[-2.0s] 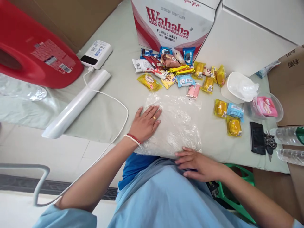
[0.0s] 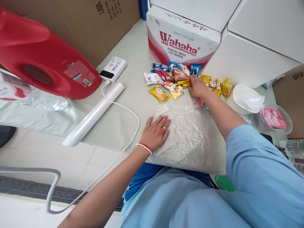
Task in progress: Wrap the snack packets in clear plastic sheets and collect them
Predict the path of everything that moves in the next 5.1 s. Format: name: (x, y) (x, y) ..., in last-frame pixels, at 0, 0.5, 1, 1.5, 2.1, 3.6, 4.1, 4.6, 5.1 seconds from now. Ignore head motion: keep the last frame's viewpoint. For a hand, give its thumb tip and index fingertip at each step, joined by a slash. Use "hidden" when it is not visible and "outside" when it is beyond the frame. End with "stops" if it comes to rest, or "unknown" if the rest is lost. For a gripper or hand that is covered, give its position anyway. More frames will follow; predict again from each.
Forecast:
light blue snack packet: (199, 117) (212, 106) stops
pair of yellow snack sticks: (185, 83) (189, 110) (175, 134) (178, 134) (180, 138) (175, 136) (176, 135) (188, 129) (177, 126)
dark brown snack stick: hidden hidden hidden hidden hidden (176, 136) (176, 134) (190, 133) (179, 130)
brown snack packet: (179, 75) (179, 75) (179, 75) (179, 75) (176, 76) (202, 89) stops
right hand: (189, 88)/(189, 75) (189, 119)/(193, 115) (178, 141)/(176, 130) (179, 141)/(179, 131) (172, 84)/(172, 68) (175, 145)/(176, 132) (178, 141)/(174, 130) (190, 135)/(186, 125) (177, 134)/(174, 120)

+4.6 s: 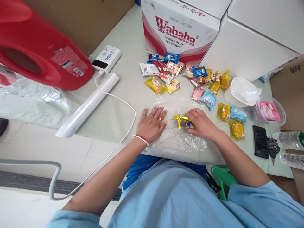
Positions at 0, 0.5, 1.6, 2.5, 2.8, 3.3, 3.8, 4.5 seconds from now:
clear plastic sheet: (177, 128) (177, 128) (178, 127) (178, 118) (175, 118) (175, 114) (176, 120) (177, 125)
pair of yellow snack sticks: (184, 121) (174, 118) (177, 122) stops
dark brown snack stick: (186, 125) (175, 122) (178, 129) (178, 129) (178, 129) (178, 129) (178, 130) hidden
left hand: (166, 122)/(168, 111) (164, 120)/(165, 110) (157, 153)/(160, 143) (151, 121)/(152, 127) (147, 109)/(147, 113) (171, 123)/(174, 119) (171, 123)/(173, 120) (157, 119)/(162, 122)
right hand: (187, 127)/(182, 117) (174, 126)/(171, 113) (192, 151)/(191, 142) (199, 132)/(196, 132) (197, 120)/(196, 121) (183, 103)/(181, 96) (181, 112)/(177, 112) (180, 132)/(168, 130)

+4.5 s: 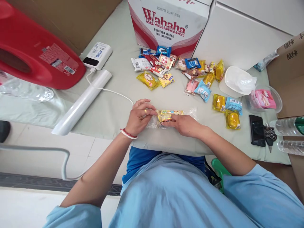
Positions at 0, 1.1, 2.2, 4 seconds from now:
clear plastic sheet: (171, 118) (177, 116) (168, 116) hidden
left hand: (151, 113)/(156, 116) (169, 120)/(172, 116) (164, 116)/(158, 111) (165, 135)/(170, 131)
right hand: (175, 125)/(163, 124) (178, 128)/(172, 127) (172, 118)/(169, 119) unknown

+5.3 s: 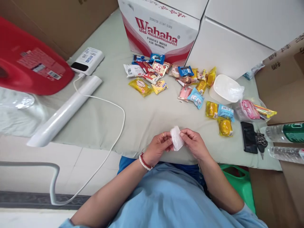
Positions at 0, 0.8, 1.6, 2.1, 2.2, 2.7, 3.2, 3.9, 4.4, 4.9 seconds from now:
clear plastic sheet: (177, 138) (164, 137) (171, 141) (169, 140) (171, 139) (173, 140) (168, 139) (169, 131) (170, 133) (160, 137)
left hand: (176, 137)/(176, 139) (166, 133)/(166, 142) (167, 142)/(163, 151) (164, 142)/(157, 150) (162, 141)/(154, 149) (168, 144)/(162, 140) (162, 140)/(156, 145) (169, 149)/(167, 143) (160, 131)/(157, 133) (135, 126)/(129, 129)
right hand: (180, 134)/(179, 138) (170, 145)/(165, 143) (176, 140)/(177, 140) (175, 141)/(175, 141) (179, 138)/(179, 139) (184, 132)/(185, 133) (169, 139)/(171, 136) (181, 134)/(183, 134) (183, 136)/(184, 135) (188, 136)/(190, 137)

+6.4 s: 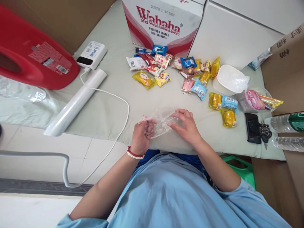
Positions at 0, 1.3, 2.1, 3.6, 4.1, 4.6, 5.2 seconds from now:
clear plastic sheet: (161, 122) (161, 111) (158, 108) (171, 120) (168, 120) stops
pink wafer packet: (188, 85) (188, 85) (188, 85) (188, 85) (192, 84) (196, 83) (171, 110)
left hand: (149, 116)/(155, 123) (137, 130)/(143, 135) (145, 123)/(149, 125) (154, 114)/(155, 102) stops
right hand: (169, 123)/(172, 118) (184, 102)/(190, 104) (170, 112)/(169, 113) (187, 123)/(183, 112) (181, 86)/(187, 80) (193, 87)/(197, 81) (170, 99)/(170, 94)

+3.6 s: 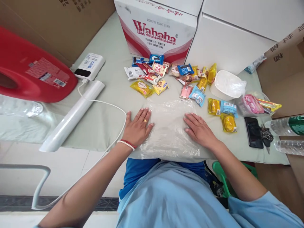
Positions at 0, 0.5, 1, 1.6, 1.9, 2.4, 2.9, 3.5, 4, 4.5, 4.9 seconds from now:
pink wafer packet: (186, 92) (190, 91) (194, 90) (170, 118) (170, 118) (170, 118) (170, 118) hidden hidden hidden hidden
beige snack packet with barcode: (174, 71) (174, 71) (174, 71) (174, 71) (173, 69) (172, 82) (175, 85) (167, 117) (172, 123) (169, 125) (169, 125)
right hand: (187, 130)/(183, 119) (179, 94)/(185, 86) (191, 94)/(195, 88) (169, 107)/(168, 101) (174, 72)/(174, 67) (181, 85)/(178, 79) (176, 83)/(174, 78) (166, 123)/(167, 109) (174, 129)/(169, 114) (169, 132)/(166, 117) (175, 137)/(173, 116)

